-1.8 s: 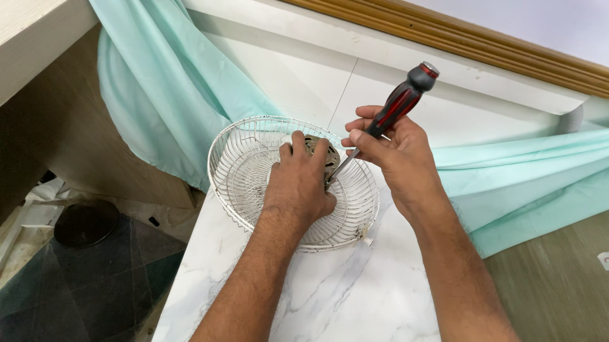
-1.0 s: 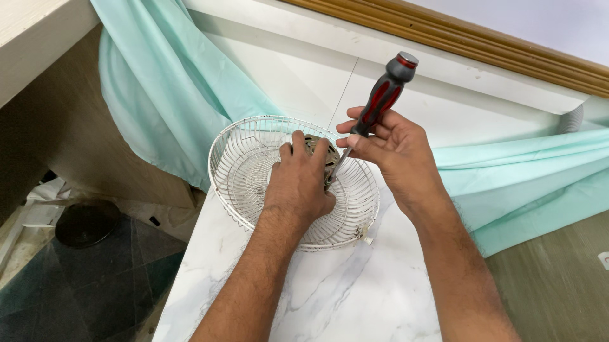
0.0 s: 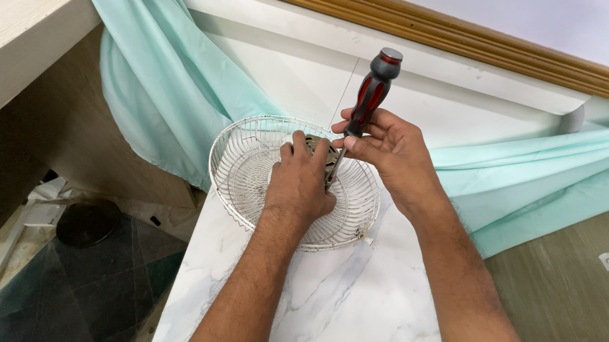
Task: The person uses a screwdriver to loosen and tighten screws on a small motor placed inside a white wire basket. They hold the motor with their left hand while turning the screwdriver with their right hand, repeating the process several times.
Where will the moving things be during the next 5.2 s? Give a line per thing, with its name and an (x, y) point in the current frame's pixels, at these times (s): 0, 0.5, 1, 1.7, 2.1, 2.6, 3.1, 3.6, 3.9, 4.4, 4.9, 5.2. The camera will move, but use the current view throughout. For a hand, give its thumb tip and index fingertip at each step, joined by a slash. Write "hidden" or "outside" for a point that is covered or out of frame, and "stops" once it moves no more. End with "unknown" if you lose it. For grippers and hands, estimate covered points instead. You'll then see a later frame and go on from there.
black and red screwdriver: (362, 115) (368, 117) (375, 118) (373, 118) (371, 117) (372, 118) (386, 126) (385, 125) (375, 121) (375, 118) (370, 118) (379, 123)
right hand: (348, 140)/(345, 114) (347, 139)/(350, 116) (363, 138)/(358, 109) (362, 145)/(353, 108) (359, 142)/(352, 108) (361, 141)/(354, 109) (368, 137)/(368, 108) (364, 136)/(366, 110) (358, 140)/(361, 117) (357, 136)/(361, 112) (348, 136)/(362, 116) (363, 132)/(363, 104)

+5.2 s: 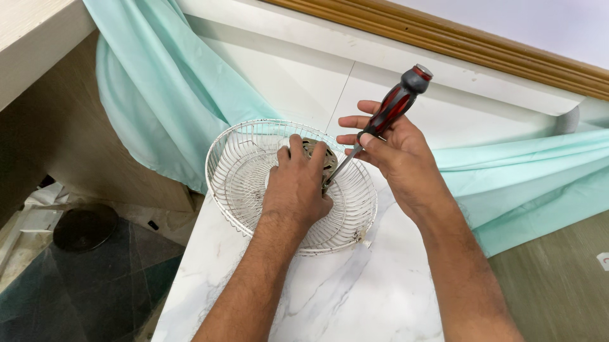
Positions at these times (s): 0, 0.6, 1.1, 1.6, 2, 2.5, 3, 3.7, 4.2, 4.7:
black and red screwdriver: (377, 124) (366, 116) (366, 118) (363, 118) (362, 116) (380, 125) (374, 123) (367, 119) (420, 75) (504, 24)
right hand: (361, 134)/(361, 106) (352, 128)/(349, 111) (350, 133)/(360, 117) (338, 131)/(362, 117) (352, 133)/(352, 108) (353, 138)/(367, 108) (357, 138)/(362, 106) (346, 137)/(360, 118) (390, 104)/(407, 58) (513, 52)/(542, 1)

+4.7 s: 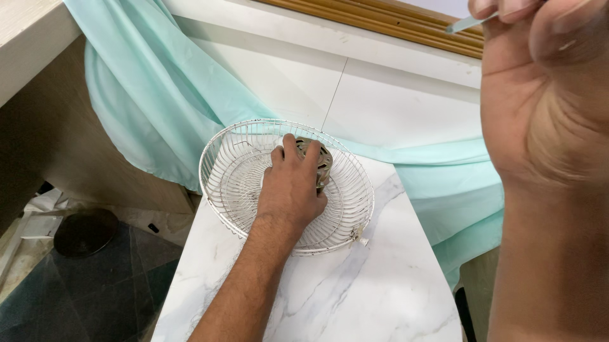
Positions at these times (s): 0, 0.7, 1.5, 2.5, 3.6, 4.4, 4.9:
black and red screwdriver: (495, 14) (383, 115) (381, 105) (396, 107) (393, 108) (391, 111) (390, 113)
right hand: (505, 43)/outside (367, 109)/(375, 98) (363, 106)/(371, 93) (376, 108)/(387, 94) (370, 112)/(382, 97) stops

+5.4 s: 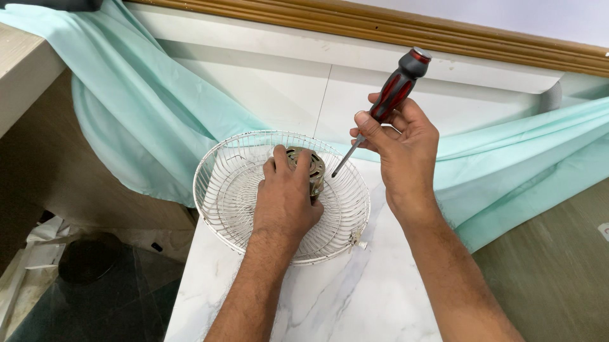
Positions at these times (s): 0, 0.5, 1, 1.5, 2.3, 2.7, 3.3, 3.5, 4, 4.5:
black and red screwdriver: (378, 112) (373, 120) (361, 126) (355, 123) (343, 123) (341, 123) (346, 122) stops
right hand: (359, 116)/(370, 99) (355, 124)/(366, 109) (343, 131)/(353, 114) (339, 129)/(347, 111) (331, 138)/(341, 111) (336, 136)/(338, 107) (340, 138)/(338, 110) (329, 139)/(339, 118) (338, 139)/(333, 111) (334, 141)/(334, 108)

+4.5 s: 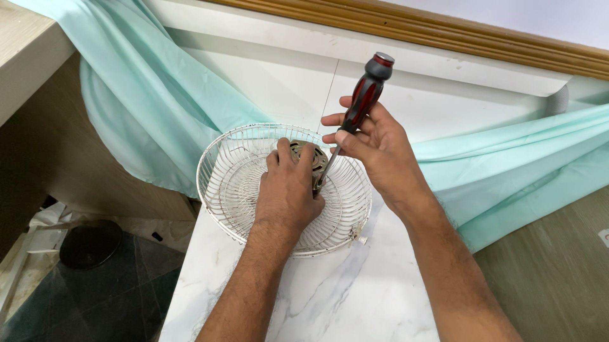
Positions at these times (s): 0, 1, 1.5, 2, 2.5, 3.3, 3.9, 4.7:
right hand: (340, 135)/(342, 103) (341, 133)/(334, 104) (341, 133)/(335, 110) (337, 132)/(339, 104) (333, 131)/(333, 99) (339, 133)/(348, 110) (338, 141)/(342, 111) (339, 134)/(352, 115)

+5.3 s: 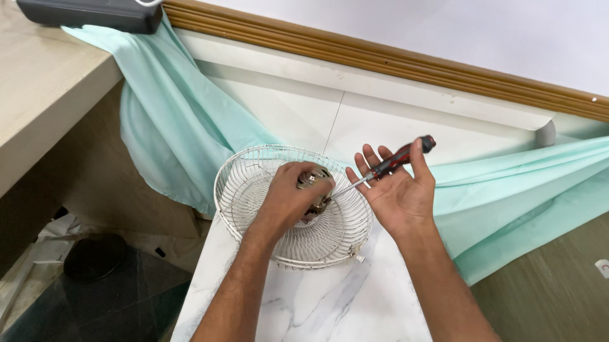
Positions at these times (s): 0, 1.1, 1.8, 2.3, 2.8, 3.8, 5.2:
black and red screwdriver: (382, 169) (412, 201) (408, 208) (408, 215) (426, 209) (394, 205) (330, 208)
left hand: (334, 188)/(316, 169) (232, 157)/(286, 151) (215, 164)/(296, 145) (198, 171)/(277, 143) (199, 170)/(279, 142) (197, 172)/(276, 140) (322, 200)/(293, 157)
right hand: (422, 141)/(383, 151) (515, 203)/(434, 183) (473, 174)/(426, 193) (457, 168)/(428, 191) (477, 166)/(449, 186) (393, 170)/(381, 170) (346, 179)/(367, 154)

